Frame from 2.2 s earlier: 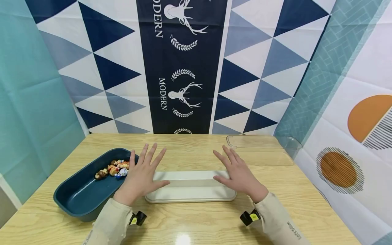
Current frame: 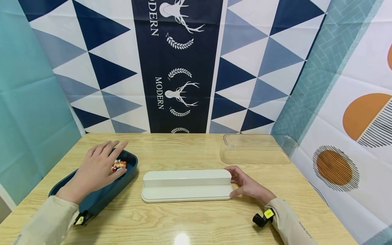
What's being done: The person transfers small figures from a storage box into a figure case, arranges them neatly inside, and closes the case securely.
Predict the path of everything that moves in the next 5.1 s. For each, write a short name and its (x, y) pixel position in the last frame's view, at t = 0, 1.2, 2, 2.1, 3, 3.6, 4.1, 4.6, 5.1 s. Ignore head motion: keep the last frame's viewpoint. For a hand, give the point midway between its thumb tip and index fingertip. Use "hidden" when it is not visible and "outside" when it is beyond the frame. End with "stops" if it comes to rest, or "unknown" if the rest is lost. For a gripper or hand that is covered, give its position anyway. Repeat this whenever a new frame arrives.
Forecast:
white and blue figure: (119, 173) (119, 173) (119, 173) (121, 172) (121, 176) (122, 174) (118, 157) (121, 148) (136, 151)
left hand: (132, 157) (128, 157) (127, 173) (128, 173) (127, 177) (129, 177) (125, 161) (128, 152) (143, 154)

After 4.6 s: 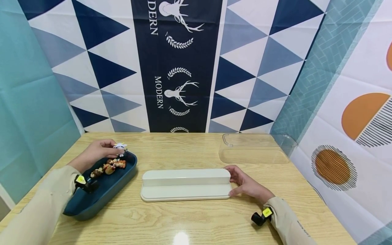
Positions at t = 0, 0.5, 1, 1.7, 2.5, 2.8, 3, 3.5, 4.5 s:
white and blue figure: (121, 148) (136, 150) (157, 158) (183, 170) (208, 182) (214, 185) stops
left hand: (128, 151) (142, 153) (161, 162) (187, 174) (213, 186) (220, 190) stops

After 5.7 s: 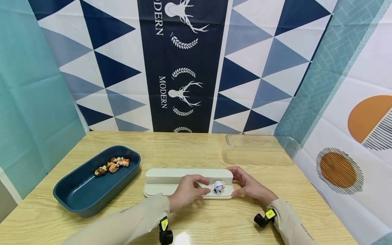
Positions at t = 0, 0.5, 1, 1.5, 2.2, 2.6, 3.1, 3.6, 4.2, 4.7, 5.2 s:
left hand: (217, 188) (207, 177) (186, 164) (169, 154) (144, 143) (136, 150) (130, 159) (127, 163) (127, 163) (133, 160) (135, 153)

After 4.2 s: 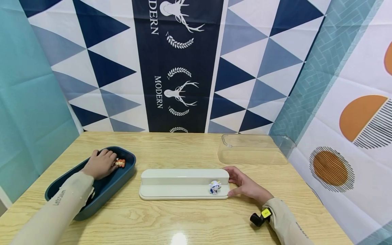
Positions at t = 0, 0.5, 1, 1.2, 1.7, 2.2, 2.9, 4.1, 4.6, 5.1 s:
orange tiger figure: (120, 163) (122, 162) (124, 157) (121, 152) (125, 145) (135, 148) (151, 155) (184, 178) (195, 185) (200, 189)
left hand: (123, 164) (128, 161) (130, 153) (128, 147) (131, 139) (141, 143) (158, 152) (192, 176) (203, 184) (208, 189)

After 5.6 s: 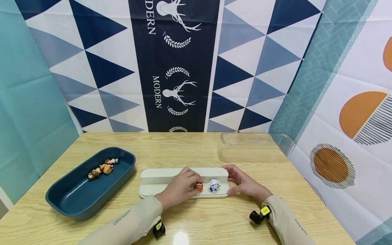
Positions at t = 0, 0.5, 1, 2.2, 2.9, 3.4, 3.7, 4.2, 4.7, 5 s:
left hand: (207, 186) (207, 184) (206, 183) (184, 182) (165, 172) (147, 163) (137, 158) (119, 156) (111, 163) (114, 165)

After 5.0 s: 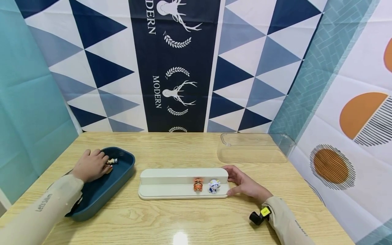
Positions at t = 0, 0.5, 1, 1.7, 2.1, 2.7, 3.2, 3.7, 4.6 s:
pink figure with golden-orange head: hidden hidden hidden (109, 166) (109, 164) (119, 149) (129, 145) (145, 150) (175, 176)
left hand: (114, 165) (114, 167) (115, 167) (118, 171) (119, 165) (127, 147) (136, 143) (152, 147) (182, 174)

